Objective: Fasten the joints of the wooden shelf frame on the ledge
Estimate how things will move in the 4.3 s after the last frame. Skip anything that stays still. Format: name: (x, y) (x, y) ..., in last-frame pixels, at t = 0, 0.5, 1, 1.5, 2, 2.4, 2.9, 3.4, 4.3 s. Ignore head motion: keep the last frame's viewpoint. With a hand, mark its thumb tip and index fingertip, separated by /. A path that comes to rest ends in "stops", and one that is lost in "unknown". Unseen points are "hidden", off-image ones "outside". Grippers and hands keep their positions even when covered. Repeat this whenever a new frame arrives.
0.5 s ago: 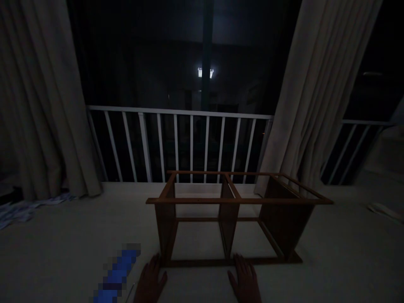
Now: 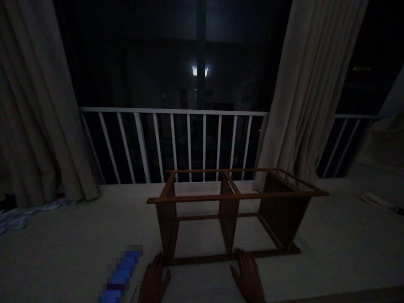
left hand: (166, 272)/(166, 259) (165, 273)/(166, 259) (166, 271)/(164, 257) (166, 272)/(166, 257) (165, 273)/(165, 259) (165, 272)/(164, 258) (166, 272)/(165, 258) (166, 273)/(165, 258) (160, 277)/(151, 257)

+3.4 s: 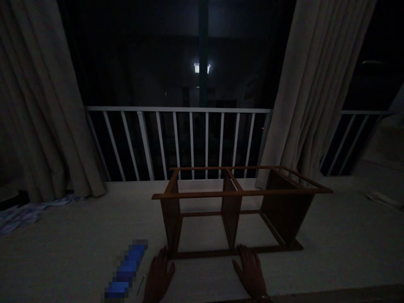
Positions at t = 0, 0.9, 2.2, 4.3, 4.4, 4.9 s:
small metal screw: hidden hidden hidden (113, 248) (123, 230) (160, 195)
left hand: (170, 265)/(169, 251) (165, 269)/(156, 250) (111, 264)/(110, 265) (112, 249)/(113, 248) (122, 233)/(122, 230) (160, 194)/(161, 192)

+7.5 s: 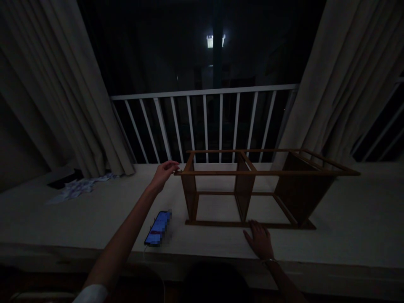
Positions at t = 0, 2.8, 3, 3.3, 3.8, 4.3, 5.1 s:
metal hex key: (169, 239) (169, 239) (169, 239) (169, 239) (173, 239) (177, 240) (184, 239)
left hand: (177, 166)/(179, 165) (148, 216)/(148, 222) (151, 210)/(150, 213) (170, 225)/(172, 224) (172, 231)/(173, 232) (173, 234)/(181, 227) (180, 235)/(180, 234)

